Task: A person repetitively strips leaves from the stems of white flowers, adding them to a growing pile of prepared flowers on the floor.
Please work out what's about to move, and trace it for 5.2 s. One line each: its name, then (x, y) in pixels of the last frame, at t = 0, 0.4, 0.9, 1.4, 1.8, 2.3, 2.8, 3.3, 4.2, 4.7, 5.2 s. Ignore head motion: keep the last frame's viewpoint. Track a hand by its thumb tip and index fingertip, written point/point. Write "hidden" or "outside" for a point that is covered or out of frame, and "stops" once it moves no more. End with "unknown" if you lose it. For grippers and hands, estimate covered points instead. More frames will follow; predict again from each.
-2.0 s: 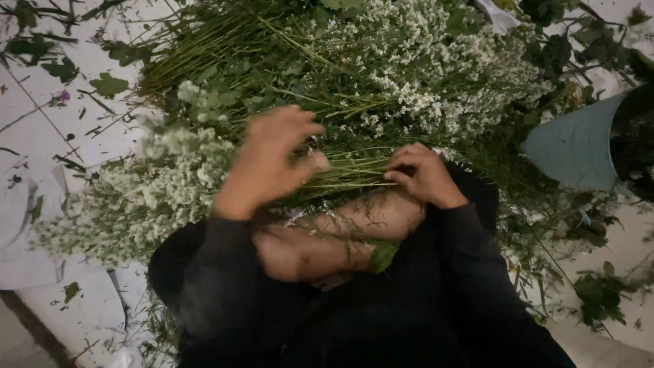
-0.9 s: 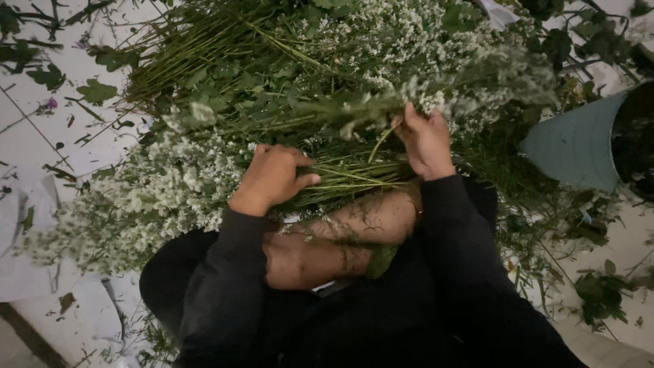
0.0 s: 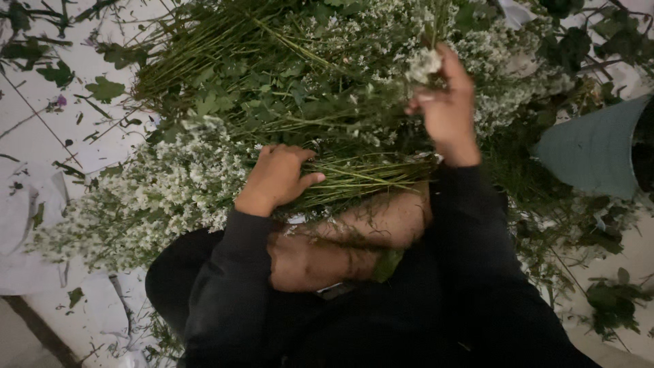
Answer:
white flower stem: (429, 66) (474, 35) (231, 117) (252, 124) (260, 138) (273, 143) (213, 129) (239, 136) (158, 149) (210, 175) (224, 183)
left hand: (321, 184)/(316, 159) (324, 179)/(323, 155) (246, 106)/(289, 134) (275, 121)/(285, 177) (292, 126)/(291, 181) (308, 136)/(307, 191) (232, 119)/(256, 164) (245, 130)/(266, 168) (122, 136)/(151, 170) (200, 160)/(240, 172) (202, 169)/(228, 170)
right hand: (418, 95)/(434, 42) (468, 76)/(485, 24) (338, 210)/(328, 195) (299, 172)/(283, 183) (322, 192)/(319, 216) (334, 209)/(332, 226) (352, 240)/(346, 250) (322, 202)/(335, 223) (519, 154)/(522, 156) (372, 201)/(361, 188) (378, 197)/(370, 189)

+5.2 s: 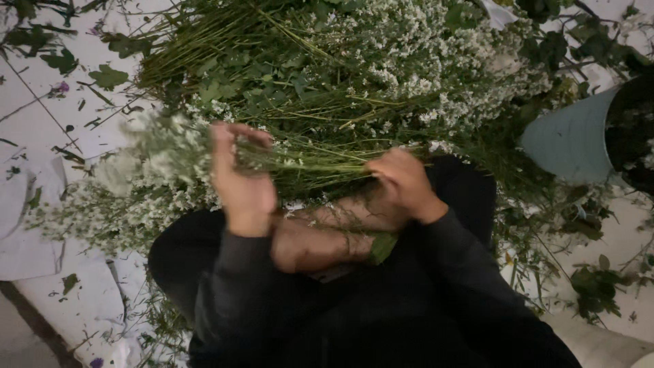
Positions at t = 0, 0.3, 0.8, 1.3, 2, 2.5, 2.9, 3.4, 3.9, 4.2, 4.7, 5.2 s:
white flower stem: (230, 156) (263, 163) (228, 160) hidden hidden hidden hidden hidden hidden hidden hidden hidden
white flower stem: hidden hidden (437, 101) (466, 79) (354, 55) (254, 118) (235, 122) (192, 130) (188, 128) (197, 127) (161, 143) (178, 156)
left hand: (213, 136)/(236, 139) (126, 139)/(127, 146) (320, 152)/(316, 153) (319, 149)/(315, 153) (317, 147)/(322, 137) (288, 130)/(327, 159) (274, 114)/(296, 161) (213, 113)/(227, 156) (204, 120)/(216, 165) (225, 122)/(237, 165) (151, 129)/(187, 148) (176, 133)/(214, 145)
right hand: (375, 178)/(367, 171) (391, 168)/(385, 161) (396, 107)/(396, 116) (403, 107)/(401, 96) (398, 133)/(382, 140) (320, 163)/(311, 173) (314, 180)/(313, 205) (341, 230)/(342, 255) (377, 247)/(378, 267) (406, 286)/(394, 287) (458, 198)/(461, 217) (503, 182)/(552, 161)

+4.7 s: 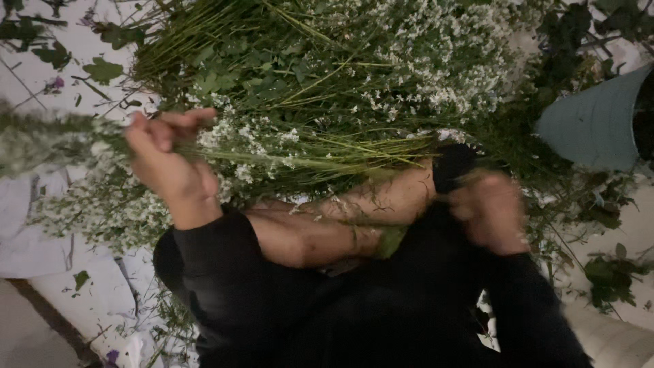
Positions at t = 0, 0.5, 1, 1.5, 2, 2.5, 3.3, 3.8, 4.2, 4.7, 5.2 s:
white flower stem: (153, 141) (174, 152) (260, 145) (270, 132) (257, 155) (238, 147) (247, 136) (246, 132) (212, 137) (206, 151) (208, 167)
left hand: (142, 127)/(181, 146) (169, 130)/(211, 141) (354, 165)/(333, 96) (320, 112)/(312, 117) (314, 146)/(334, 146) (245, 116)/(279, 114) (327, 162)/(302, 124) (298, 134)/(276, 127) (240, 106)/(193, 120) (177, 119)/(130, 182) (340, 179)/(340, 156)
right hand: (470, 189)/(473, 208) (518, 170)/(573, 148) (382, 174)/(384, 128) (352, 157)/(344, 135) (315, 156)/(309, 147) (365, 148)/(363, 152) (342, 155)/(339, 146) (341, 159)/(332, 162) (385, 155)/(378, 154) (377, 156)/(372, 148) (370, 117)/(381, 87)

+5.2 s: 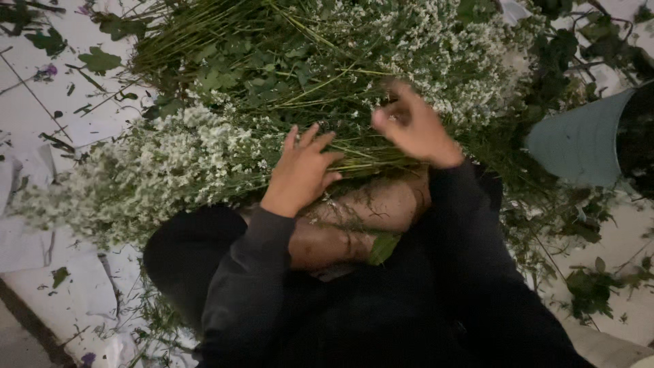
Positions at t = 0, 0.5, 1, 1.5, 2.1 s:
white flower stem: hidden (450, 85) (514, 100) (261, 140) (210, 140)
left hand: (340, 183)/(341, 161) (338, 140)/(332, 133) (290, 113)/(257, 89) (303, 138)/(329, 169) (216, 126)/(281, 149)
right hand: (373, 124)/(385, 96) (447, 89)/(453, 88) (503, 139)/(514, 117) (362, 212)/(355, 197) (343, 230)/(346, 258)

